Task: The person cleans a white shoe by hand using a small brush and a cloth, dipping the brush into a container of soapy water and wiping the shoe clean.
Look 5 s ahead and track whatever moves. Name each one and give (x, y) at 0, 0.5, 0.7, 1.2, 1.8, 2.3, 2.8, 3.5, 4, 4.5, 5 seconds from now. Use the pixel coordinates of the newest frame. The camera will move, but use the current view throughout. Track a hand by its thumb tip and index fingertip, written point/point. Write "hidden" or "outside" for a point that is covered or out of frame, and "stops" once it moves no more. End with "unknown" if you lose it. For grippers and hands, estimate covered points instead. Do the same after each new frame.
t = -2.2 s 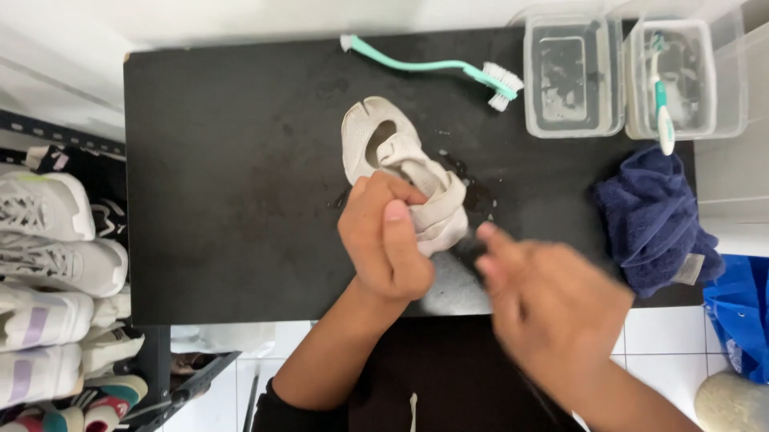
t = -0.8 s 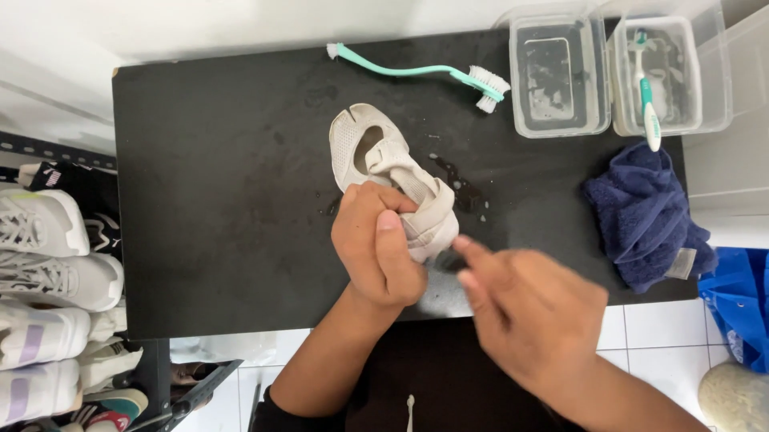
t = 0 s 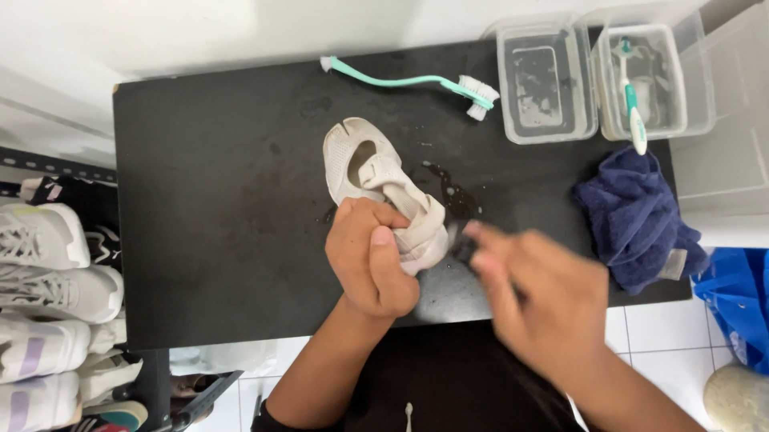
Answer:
white mesh shoe: (384, 190) (420, 207) (413, 206) (412, 209) (385, 211) (367, 214) (347, 218) (311, 215) (347, 228) (399, 222) (428, 208)
black-handled brush: (466, 252) (455, 263) (453, 230) (470, 197) (732, 113) (687, 113) stops
dark blue cloth: (634, 222) (634, 222) (634, 222) (634, 222) (634, 222) (634, 222) (551, 239) (420, 226) (544, 202) (562, 270) (504, 200)
left hand: (381, 233)/(402, 231) (354, 238)/(381, 248) (343, 239)/(365, 247) (335, 239)/(361, 253) (355, 284)/(335, 263) (329, 276)/(309, 258) (285, 276)/(274, 253) (254, 294)/(247, 267) (284, 283)/(265, 264) (341, 268)/(335, 241) (419, 269)/(379, 232)
right hand: (479, 258)/(467, 232) (467, 274)/(454, 251) (466, 238)/(459, 221) (477, 206)/(476, 199) (726, 137)/(734, 113) (695, 123)/(702, 103) (540, 267)/(554, 228) (376, 270)/(365, 222) (532, 225)/(526, 187) (529, 291)/(561, 262) (491, 228)/(508, 163)

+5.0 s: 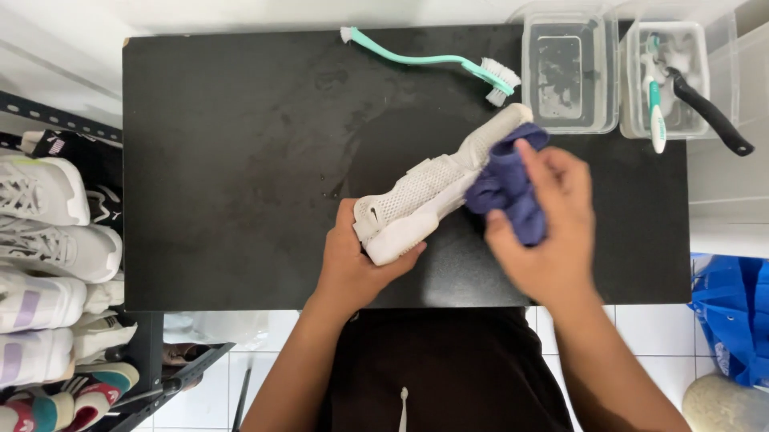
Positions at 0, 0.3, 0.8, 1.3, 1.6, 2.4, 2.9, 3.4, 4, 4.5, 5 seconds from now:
white mesh shoe: (433, 190) (446, 187) (454, 191) (445, 188) (436, 190) (448, 191) (439, 190) (442, 186) (444, 199) (437, 192) (452, 197)
dark blue cloth: (511, 186) (458, 243) (406, 290) (411, 322) (501, 205) (436, 278) (492, 211) (471, 230) (533, 181) (543, 179) (412, 309)
left hand: (420, 250)/(380, 211) (418, 263)/(385, 214) (401, 240)/(397, 214) (413, 255)/(379, 214) (418, 259)/(380, 222) (417, 266)/(387, 218) (418, 259)/(382, 217) (422, 265)/(383, 214) (423, 265)/(396, 233) (420, 265)/(381, 217) (411, 252)/(406, 229)
right hand: (497, 213)/(521, 146) (444, 264)/(451, 211) (379, 318)/(371, 265) (414, 351)/(396, 305) (495, 218)/(493, 186) (434, 307)/(421, 259) (491, 229)/(491, 193) (459, 251)/(462, 207) (528, 199)/(540, 158) (569, 155)/(560, 162) (403, 326)/(392, 279)

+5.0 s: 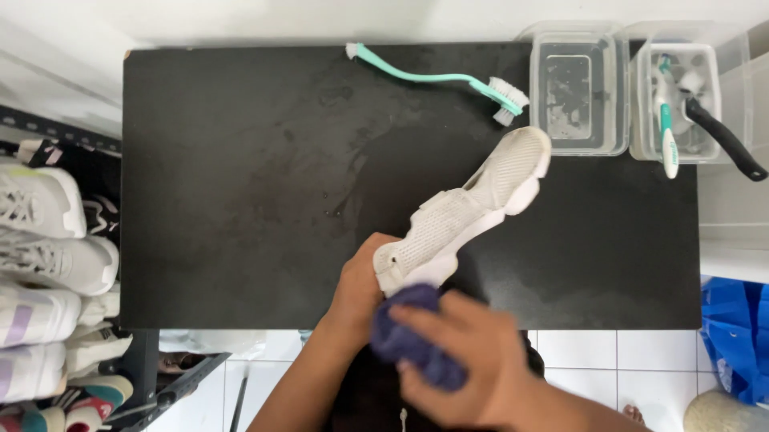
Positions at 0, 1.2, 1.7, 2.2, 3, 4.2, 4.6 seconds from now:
white mesh shoe: (457, 216) hidden hidden (298, 261) (365, 237) (444, 242) (453, 226)
dark blue cloth: (415, 334) (504, 196) (423, 215) (601, 218) (450, 334) (661, 232) (661, 232)
right hand: (406, 353)/(396, 305) (465, 204)/(472, 162) (377, 275)/(354, 237) (563, 254)/(553, 222) (448, 341)/(435, 306) (509, 333)/(534, 221) (482, 299)/(525, 205)

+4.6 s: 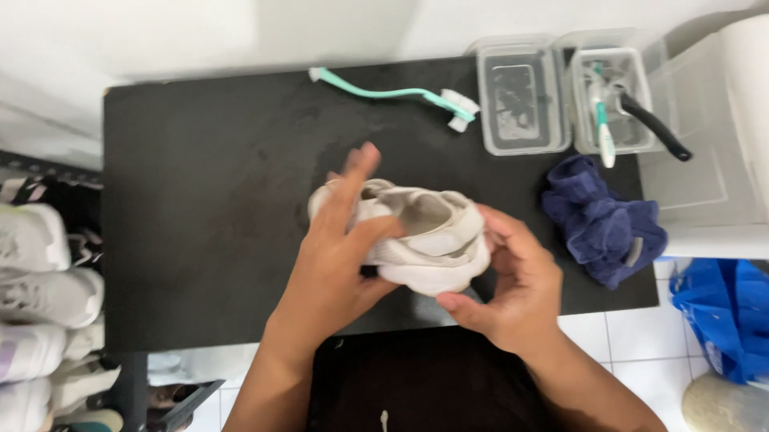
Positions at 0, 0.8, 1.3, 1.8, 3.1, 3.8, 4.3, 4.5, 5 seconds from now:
white mesh shoe: (411, 234) (381, 241) (369, 242) (363, 241) (357, 244) (355, 245) (356, 249) (357, 248) (384, 222)
white and green toothbrush: (601, 115) (607, 130) (651, 166) (628, 164) (571, 172) (538, 190) (531, 194) (532, 195) (543, 246)
left hand: (419, 261)/(400, 232) (353, 270)/(384, 250) (369, 256)/(371, 247) (375, 249)/(371, 249) (342, 254)/(345, 234) (358, 258)/(342, 249) (352, 252)/(345, 245) (350, 250)/(337, 244) (381, 252)/(373, 216)
right hand: (443, 299)/(476, 209) (606, 145)/(616, 150) (675, 181)/(666, 195) (647, 182)/(630, 190) (585, 204)/(576, 198) (544, 216)/(547, 208) (532, 216)/(537, 213) (537, 218)/(537, 216) (556, 252)/(533, 238)

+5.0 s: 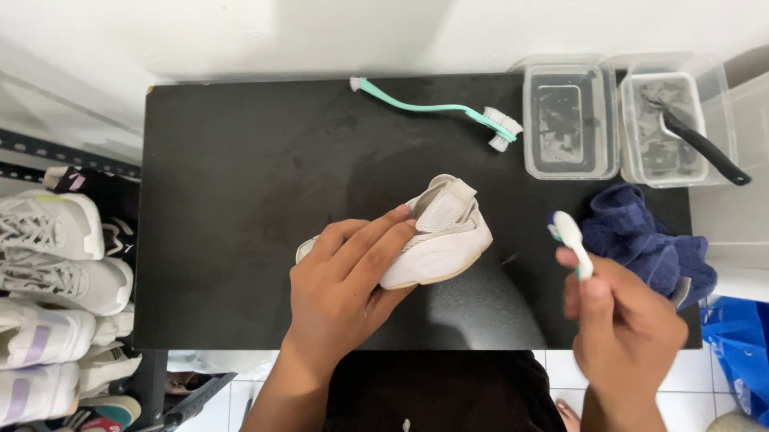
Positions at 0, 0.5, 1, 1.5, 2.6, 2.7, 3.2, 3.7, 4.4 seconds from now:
white mesh shoe: (421, 234) (422, 231) (420, 229) (424, 231) (425, 233) (428, 236) (413, 259) (420, 268) (434, 278)
white and green toothbrush: (584, 269) (486, 291) (515, 268) (518, 261) (517, 272) (514, 260) (500, 306) (524, 301) (540, 322)
left hand: (417, 264)/(410, 227) (428, 261)/(418, 228) (427, 250)/(413, 230) (428, 252)/(413, 230) (422, 250)/(410, 238) (419, 252)/(408, 241) (432, 305)/(388, 263) (441, 319)/(394, 277) (449, 332)/(404, 278)
right hand: (594, 275)/(568, 258) (505, 301)/(480, 289) (525, 286)/(496, 272) (526, 281)/(498, 268) (526, 284)/(496, 274) (526, 275)/(495, 268) (510, 317)/(482, 309) (540, 315)/(505, 300) (561, 318)/(531, 288)

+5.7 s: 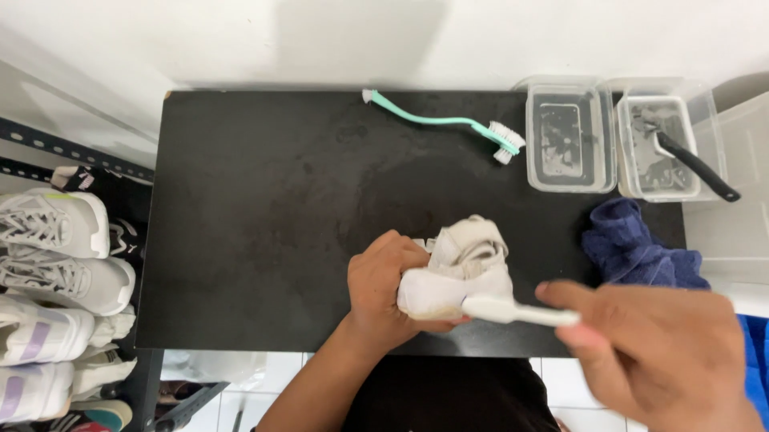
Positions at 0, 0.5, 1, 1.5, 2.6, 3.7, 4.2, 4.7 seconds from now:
white and green toothbrush: (555, 317) (586, 298) (584, 312) (558, 317) (566, 287) (584, 296) (571, 322) (569, 283)
right hand: (576, 315)/(547, 290) (600, 314)/(561, 281) (611, 327)/(574, 305) (587, 327)/(558, 290) (573, 307)/(546, 302) (592, 296)/(582, 298) (582, 316)/(573, 310) (578, 296)/(557, 297)

